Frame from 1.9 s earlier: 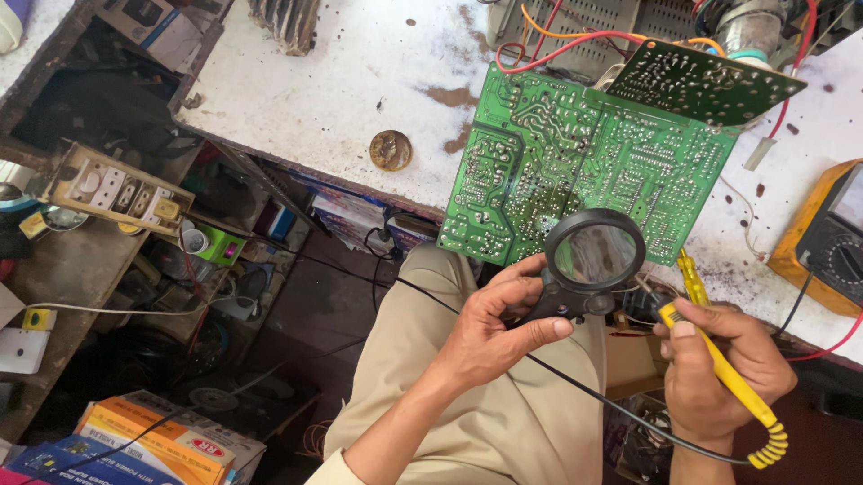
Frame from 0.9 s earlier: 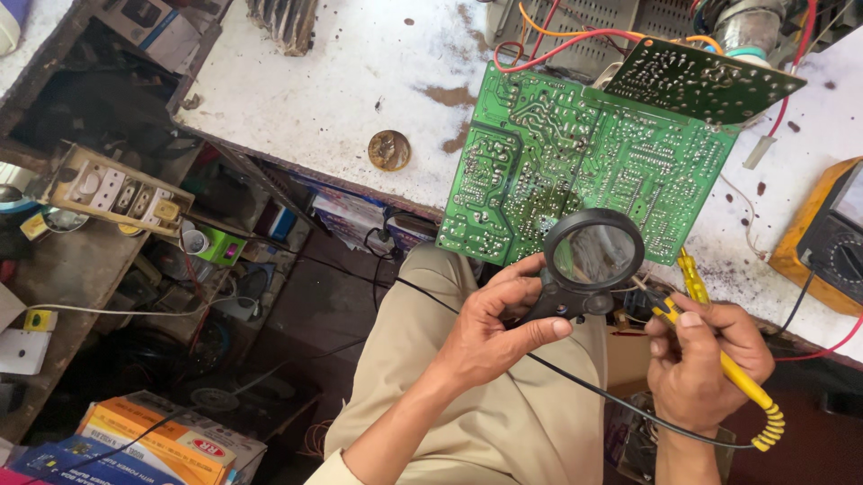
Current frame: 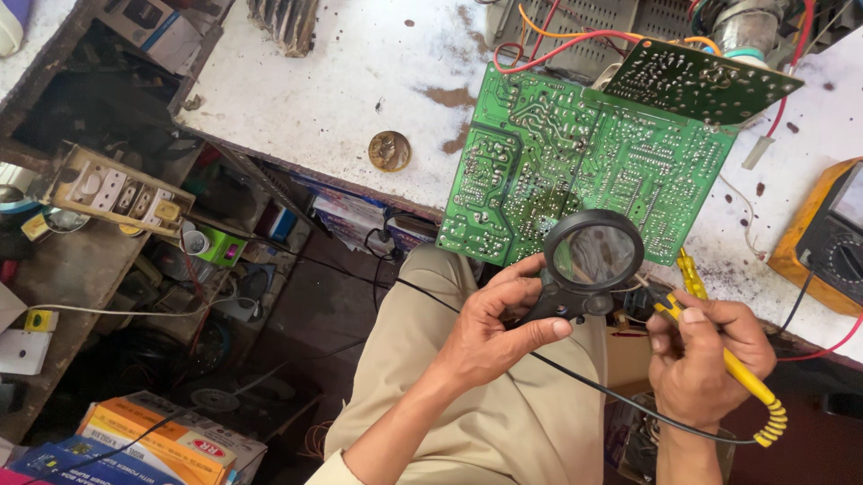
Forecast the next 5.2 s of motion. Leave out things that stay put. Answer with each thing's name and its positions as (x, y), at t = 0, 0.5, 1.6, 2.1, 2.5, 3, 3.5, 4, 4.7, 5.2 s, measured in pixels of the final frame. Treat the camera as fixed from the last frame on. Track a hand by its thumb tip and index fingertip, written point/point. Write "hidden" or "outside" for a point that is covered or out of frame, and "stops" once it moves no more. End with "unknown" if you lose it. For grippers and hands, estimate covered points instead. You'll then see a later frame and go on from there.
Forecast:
yellow soldering iron: (707, 339) (705, 346) (740, 352) (750, 308) (732, 282) (732, 357) (674, 320) (675, 326) (664, 321) (666, 319)
yellow tester screwdriver: (690, 273) (690, 273) (690, 273) (690, 261) (697, 254) (680, 302) (621, 275) (630, 278) (621, 279) (616, 279)
right hand: (696, 310)/(681, 311) (698, 315)/(679, 316) (741, 339)/(728, 332) (716, 282)/(735, 280) (701, 268)/(712, 262) (689, 323)/(723, 330) (625, 294)/(660, 303) (632, 291)/(655, 306) (625, 294)/(646, 308) (618, 290)/(649, 301)

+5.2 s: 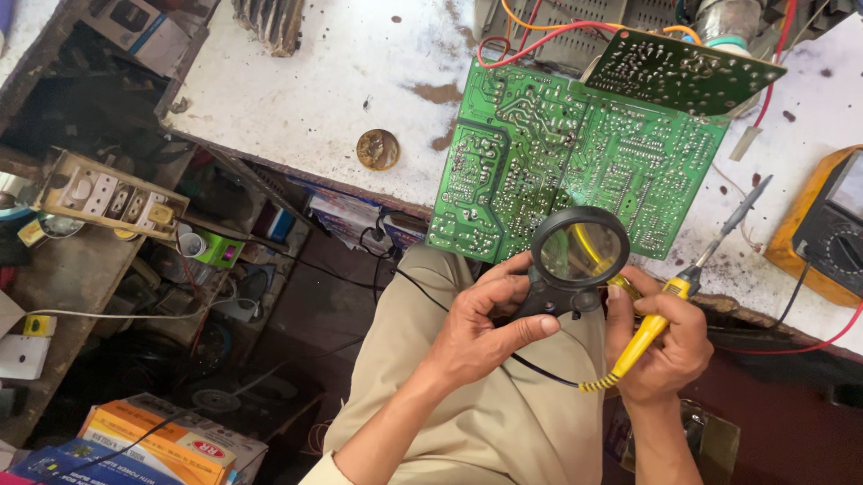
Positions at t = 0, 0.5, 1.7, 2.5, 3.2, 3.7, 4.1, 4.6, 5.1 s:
yellow soldering iron: (662, 313) (656, 308) (746, 290) (744, 340) (737, 312) stops
yellow tester screwdriver: (611, 273) (593, 269) (723, 245) stops
right hand: (613, 284)/(645, 295) (617, 286)/(642, 296) (726, 268)/(734, 282) (724, 318)/(722, 313) (707, 286)/(697, 283) (702, 285)/(697, 278) (700, 285)/(693, 278) (701, 286)/(694, 279) (708, 287)/(701, 280)

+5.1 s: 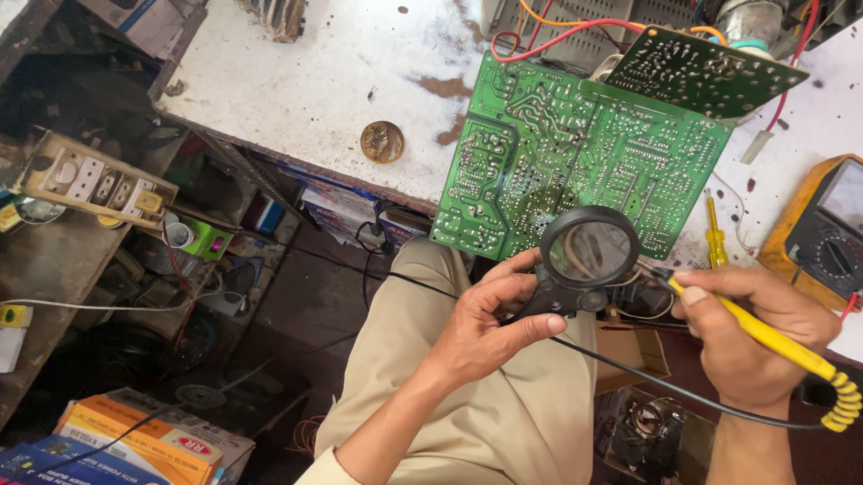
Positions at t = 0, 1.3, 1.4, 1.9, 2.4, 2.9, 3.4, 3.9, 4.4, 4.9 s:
black magnifying glass: (584, 260) (582, 259) (582, 259) (582, 259) (582, 259) (581, 258) (582, 259) (581, 260) (580, 260) (559, 260)
yellow soldering iron: (728, 310) (714, 320) (714, 320) (714, 318) (716, 317) (710, 320) (726, 322) (709, 321) (774, 354) (732, 288)
right hand: (701, 287)/(694, 281) (697, 293)/(683, 296) (697, 292)/(683, 297) (697, 290)/(679, 295) (701, 288)/(683, 291) (696, 292)/(678, 295) (707, 293)/(689, 298) (695, 293)/(678, 298) (780, 333)/(769, 325) (707, 265)/(727, 257)

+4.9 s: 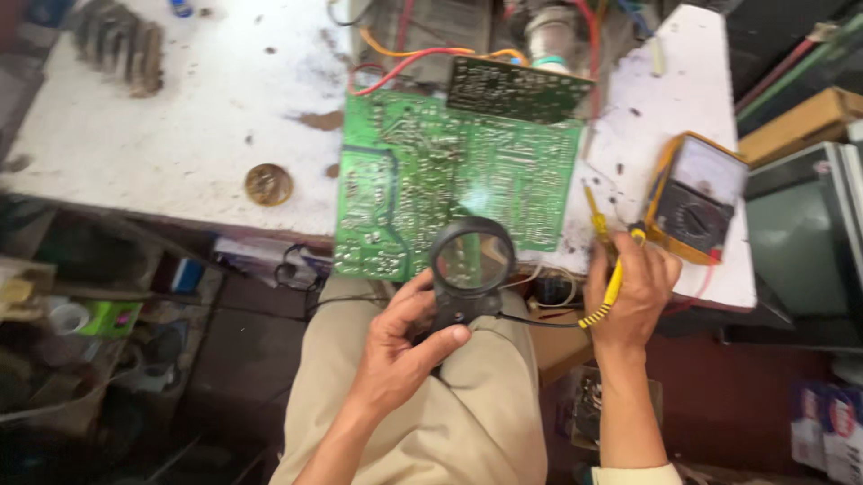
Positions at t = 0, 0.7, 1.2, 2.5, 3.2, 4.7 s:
black magnifying glass: (469, 268) (485, 264) stops
yellow soldering iron: (624, 263) (557, 296) (547, 309) (695, 295) (627, 273) (630, 270)
yellow tester screwdriver: (599, 224) (510, 266) (501, 269) (585, 232) stops
right hand: (601, 246)/(614, 236) (530, 276)/(547, 280) (524, 281)/(539, 285) (697, 298)/(665, 299) (609, 249)/(594, 265) (614, 244)/(603, 258)

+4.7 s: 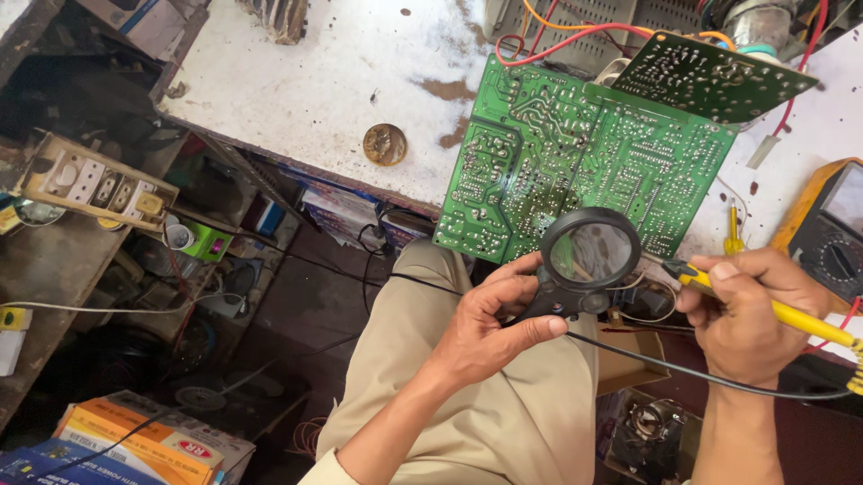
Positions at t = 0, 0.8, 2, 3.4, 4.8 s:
yellow soldering iron: (744, 299) (738, 297) (725, 304) (677, 336) (688, 341)
right hand: (731, 268)/(713, 280) (720, 269)/(701, 283) (710, 272)/(686, 287) (670, 313)/(661, 309) (684, 315)/(666, 313)

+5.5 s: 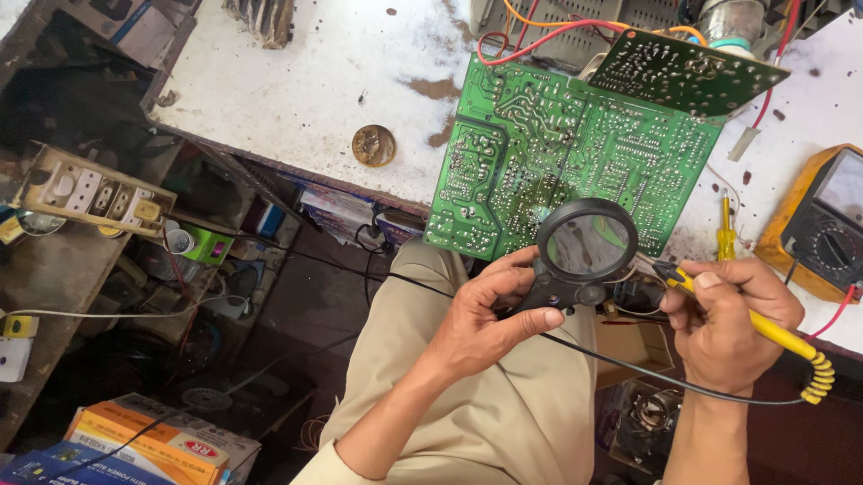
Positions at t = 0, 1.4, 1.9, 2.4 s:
yellow soldering iron: (728, 307) (704, 358) (679, 352) (672, 358)
right hand: (708, 277)/(693, 283) (713, 336)/(701, 326) (688, 328)/(674, 329) (675, 329)/(665, 333)

